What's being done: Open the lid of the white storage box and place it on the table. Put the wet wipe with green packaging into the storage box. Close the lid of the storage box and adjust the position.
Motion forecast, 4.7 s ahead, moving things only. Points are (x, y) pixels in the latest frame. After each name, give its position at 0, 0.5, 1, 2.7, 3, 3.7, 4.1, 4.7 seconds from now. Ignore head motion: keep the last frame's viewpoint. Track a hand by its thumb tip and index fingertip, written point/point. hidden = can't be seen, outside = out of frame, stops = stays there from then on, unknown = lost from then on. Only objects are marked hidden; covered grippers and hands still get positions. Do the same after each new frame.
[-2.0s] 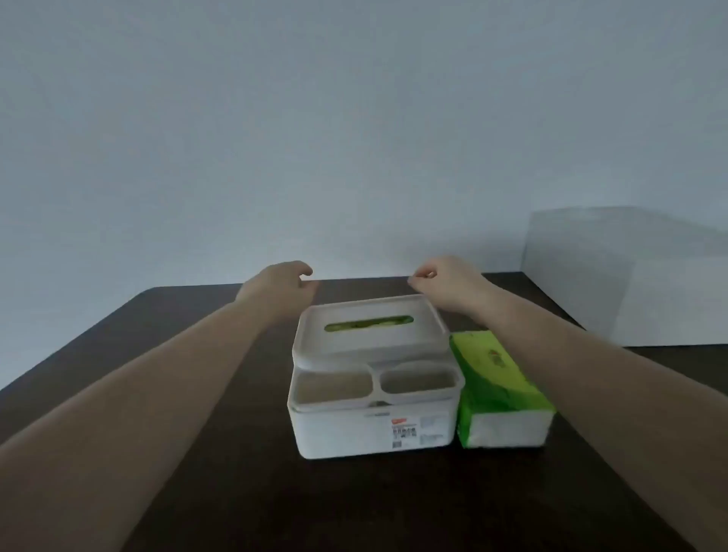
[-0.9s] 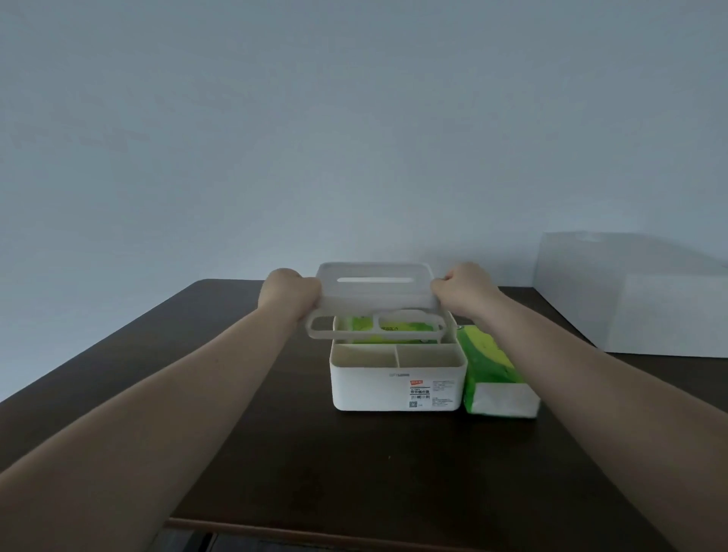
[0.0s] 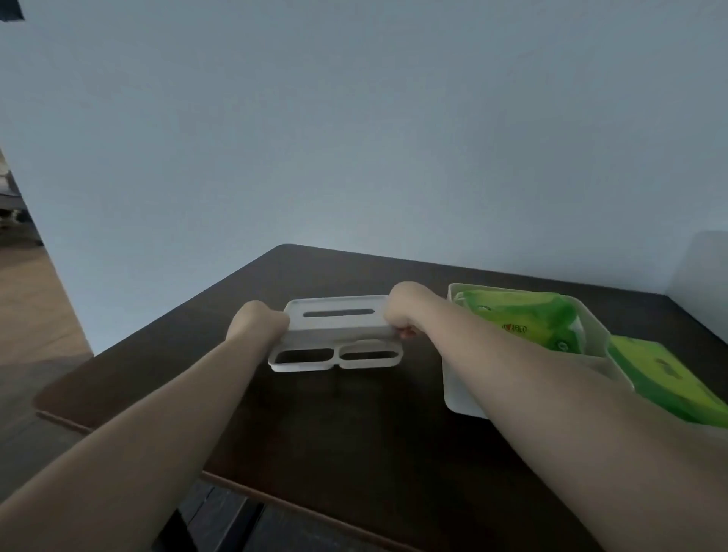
white slotted box lid: (337, 331) (330, 339) (351, 334) (351, 334) (351, 334) (351, 334) (351, 334) (326, 341)
green wipe pack, loosely wrapped: (521, 319) (521, 319) (521, 319) (494, 282) hidden hidden hidden hidden
green wipe pack, firm rectangular: (668, 381) (668, 381) (668, 381) (652, 281) (579, 281) (551, 325) (537, 318) (537, 318)
left hand: (270, 325)/(273, 332) (274, 318)/(275, 313) (416, 280)/(402, 302) (464, 272)/(453, 277) (464, 289)/(453, 298) (399, 286)/(403, 292) (328, 300)/(334, 308) (286, 322)/(283, 334)
right hand: (407, 325)/(408, 332) (399, 320)/(401, 333) (540, 256)/(534, 263) (610, 284)/(634, 207) (543, 304)/(514, 219) (503, 330)/(478, 289) (443, 297)/(439, 284) (366, 339)/(375, 335)

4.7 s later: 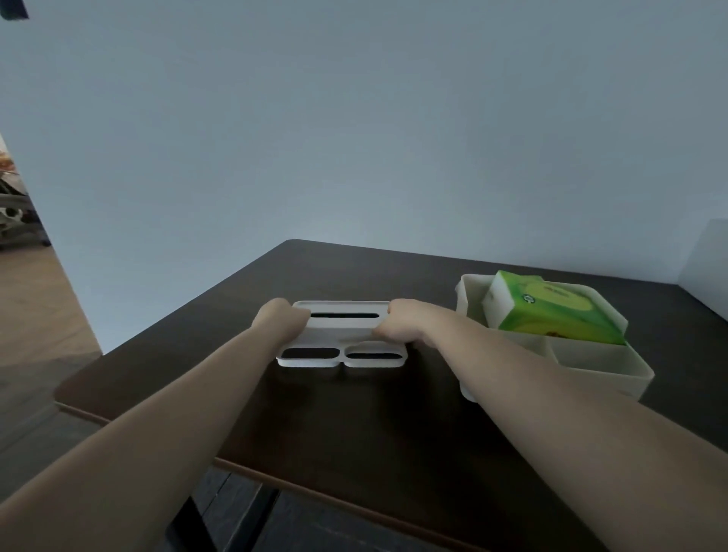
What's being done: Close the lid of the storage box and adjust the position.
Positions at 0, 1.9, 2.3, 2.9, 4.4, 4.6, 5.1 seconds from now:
white slotted box lid: (342, 332) (566, 318) (548, 321) (557, 318) (604, 329) (654, 321) outside
white storage box: (554, 353) (554, 353) (554, 353) (554, 353) (566, 377) (610, 371) (695, 330)
green wipe pack, firm rectangular: (553, 310) (553, 310) (553, 310) (553, 310) (577, 307) (624, 301) (710, 273)
left hand: (299, 315)/(296, 327) (461, 285)/(479, 284) unknown
right hand: (380, 331)/(389, 327) (622, 302)/(621, 317) (611, 303)/(589, 309) (613, 307)/(598, 316) (642, 368)/(634, 378) (687, 369)/(680, 375) outside

